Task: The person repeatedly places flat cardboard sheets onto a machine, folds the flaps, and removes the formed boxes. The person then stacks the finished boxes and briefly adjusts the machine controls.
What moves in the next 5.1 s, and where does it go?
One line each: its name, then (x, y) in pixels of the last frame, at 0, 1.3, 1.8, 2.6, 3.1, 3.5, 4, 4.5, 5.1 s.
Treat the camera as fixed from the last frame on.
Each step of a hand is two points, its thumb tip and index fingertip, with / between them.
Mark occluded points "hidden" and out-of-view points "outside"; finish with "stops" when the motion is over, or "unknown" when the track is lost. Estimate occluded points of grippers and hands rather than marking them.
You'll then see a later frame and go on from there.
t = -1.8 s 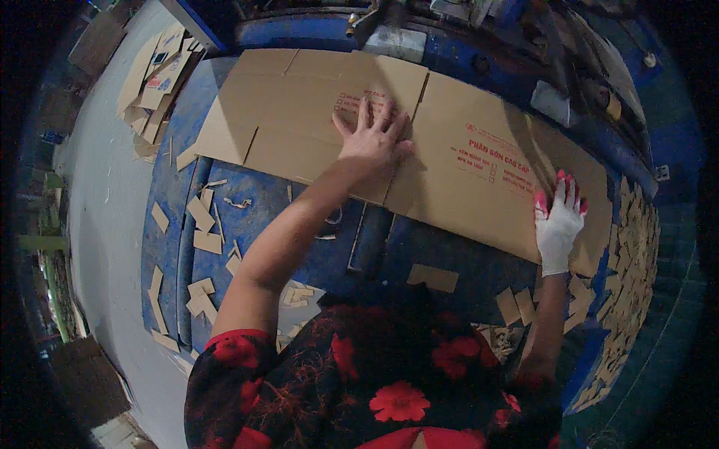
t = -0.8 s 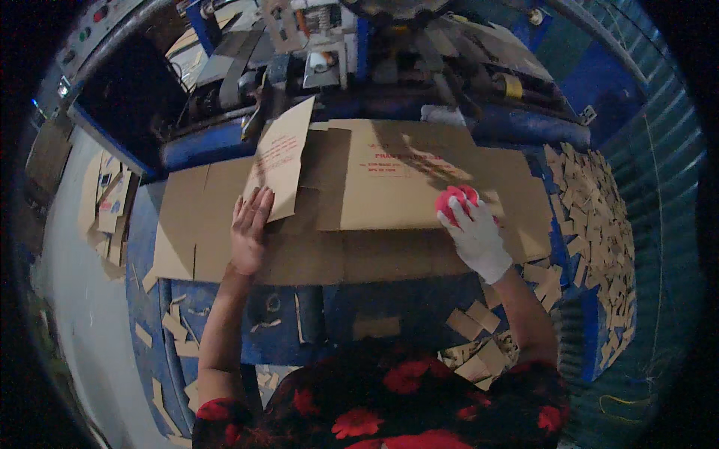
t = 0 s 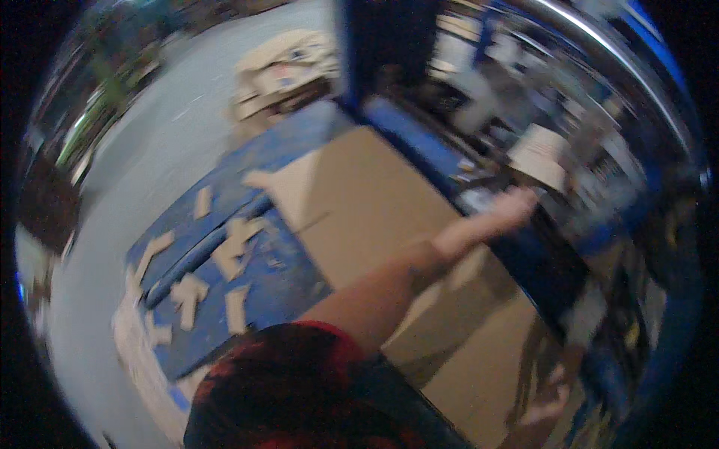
cardboard box blank with red print: (416, 269) (382, 191) (383, 193) (438, 390) (436, 388) (489, 354) (550, 283) (546, 145) hidden
cardboard box blank with red print: hidden hidden hidden (516, 369) (516, 369) (516, 369) (516, 369) (516, 369) (417, 355)
left hand: (522, 212)/(522, 205) (350, 177)/(343, 177) (321, 158)/(339, 161) (261, 245)/(279, 245) (263, 262)/(283, 248) (375, 288)/(394, 260) (467, 239)/(496, 226) (469, 217)/(473, 197) (304, 210)/(282, 186)
right hand: (572, 288)/(585, 270) (380, 278)/(392, 243) (432, 275)/(445, 241) outside outside (470, 421)/(474, 406) (544, 352)/(545, 335) (587, 320)/(599, 304) outside

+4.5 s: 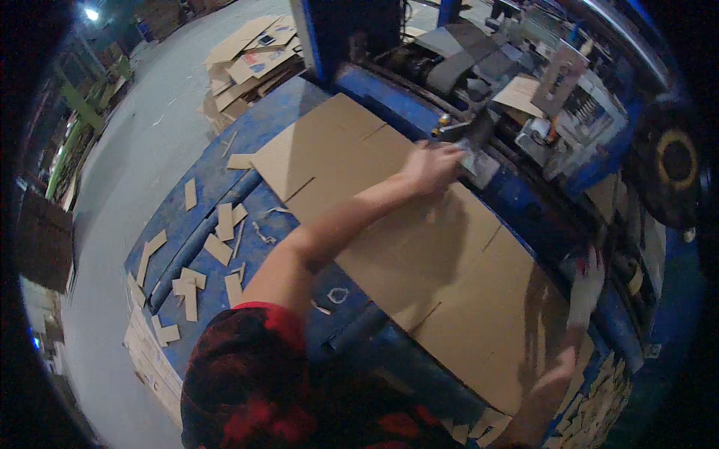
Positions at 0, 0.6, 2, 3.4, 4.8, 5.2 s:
cardboard box blank with red print: (416, 247) (428, 279) (426, 273) hidden hidden hidden
cardboard box blank with red print: hidden hidden (531, 420) (531, 420) (469, 333) (435, 289)
left hand: (450, 172)/(452, 152) (289, 187)/(266, 167) (298, 192)/(303, 176) (428, 170)/(442, 153) (292, 207)/(298, 189) (324, 256)/(341, 227)
right hand: (583, 266)/(593, 250) (530, 429)/(545, 433) (432, 397)/(463, 367) (577, 275)/(592, 257) outside/(585, 447) (438, 381)/(461, 357)

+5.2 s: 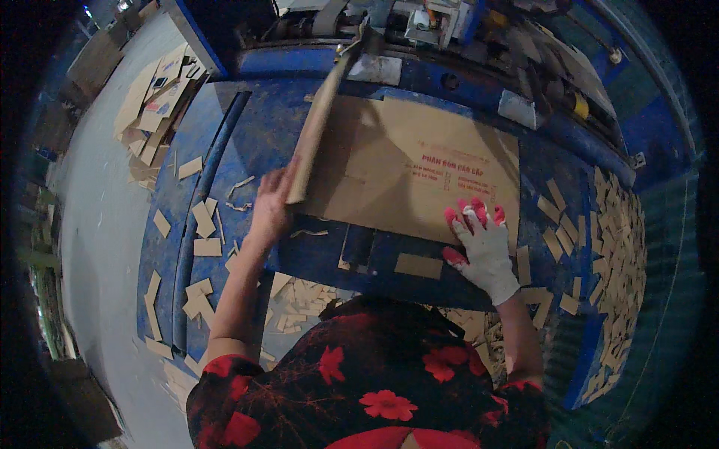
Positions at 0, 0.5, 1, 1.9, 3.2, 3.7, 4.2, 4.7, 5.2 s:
cardboard box blank with red print: (402, 168) (409, 168) (455, 119) hidden hidden hidden hidden hidden hidden
left hand: (297, 199)/(298, 163) (309, 201)/(323, 171) (347, 131)/(362, 107) (387, 72)/(397, 53) unknown
right hand: (459, 250)/(461, 214) (463, 243)/(455, 219) (492, 182)/(484, 163) (501, 91)/(497, 74) (407, 165)/(395, 148) (390, 160)/(376, 142) (355, 201)/(347, 170) (283, 67)/(267, 23) outside

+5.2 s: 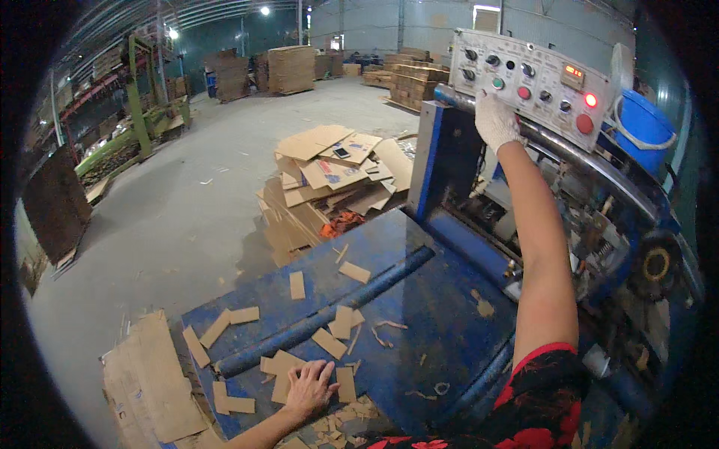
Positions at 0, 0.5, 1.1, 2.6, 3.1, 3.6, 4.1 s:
left hand: (337, 387)/(331, 365) (337, 395)/(329, 369) (335, 398)/(328, 373) outside (220, 430)/(220, 424) (201, 386)/(203, 382) (193, 350)/(197, 345)
right hand: (484, 105)/(487, 100) (464, 60)/(467, 63) (459, 52)/(463, 61) (288, 389)/(272, 361) (220, 429)/(223, 412) (230, 384)/(249, 382) (247, 375)/(254, 382)

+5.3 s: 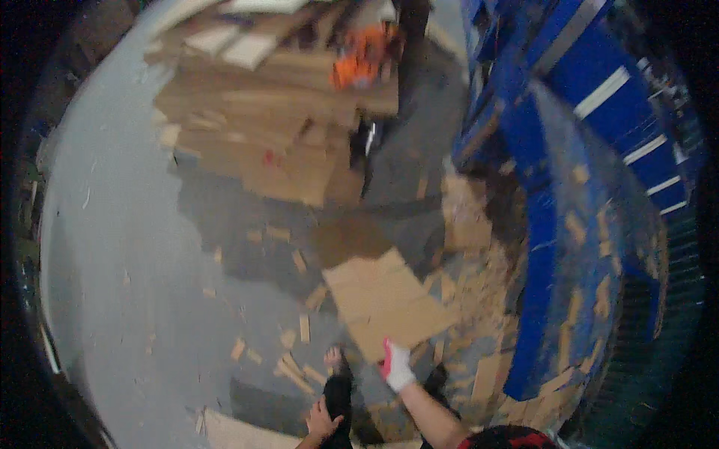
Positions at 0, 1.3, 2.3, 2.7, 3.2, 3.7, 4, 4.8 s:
torn cardboard piece with red print: (365, 269) (292, 168) (362, 209) (272, 99) (323, 179) stops
large plain cardboard piece: hidden (420, 197) outside outside outside (612, 384) (605, 391) (517, 346)
left hand: (343, 414)/(318, 394) (212, 222)/(224, 174) (117, 174)/(159, 164) (224, 115)/(251, 107) outside/(481, 436) (610, 381)/(603, 380) (600, 388)/(590, 391) (601, 337)/(592, 337)
right hand: (387, 336)/(389, 330) (431, 291)/(371, 281) outside outside outside outside/(578, 435) (579, 439)/(581, 435) (650, 349)/(647, 345)

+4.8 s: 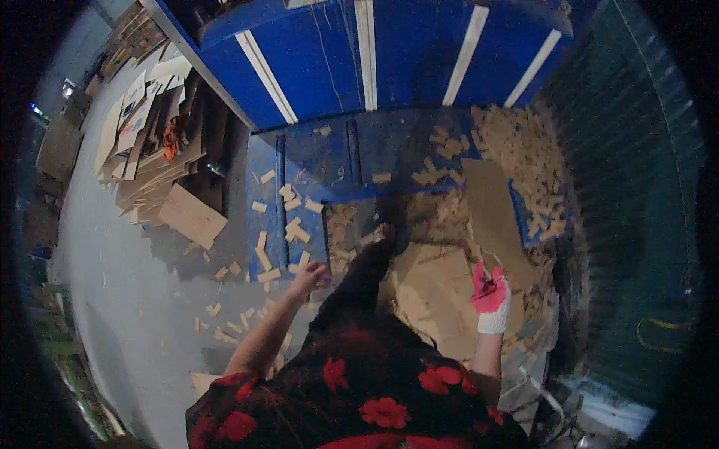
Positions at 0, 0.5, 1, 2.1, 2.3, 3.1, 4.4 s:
small torn cardboard piece: (494, 219) (434, 77) (385, 9) (364, 11) (374, 10) (372, 7) outside
left hand: (325, 266)/(327, 266) (332, 193)/(335, 196) (316, 48)/(318, 53) outside outside outside outside
right hand: (502, 273)/(492, 267) (462, 127)/(455, 121) (401, 38)/(399, 33) (371, 28)/(361, 31) (377, 24)/(368, 28) (372, 20)/(365, 24) (376, 5)/(372, 5)

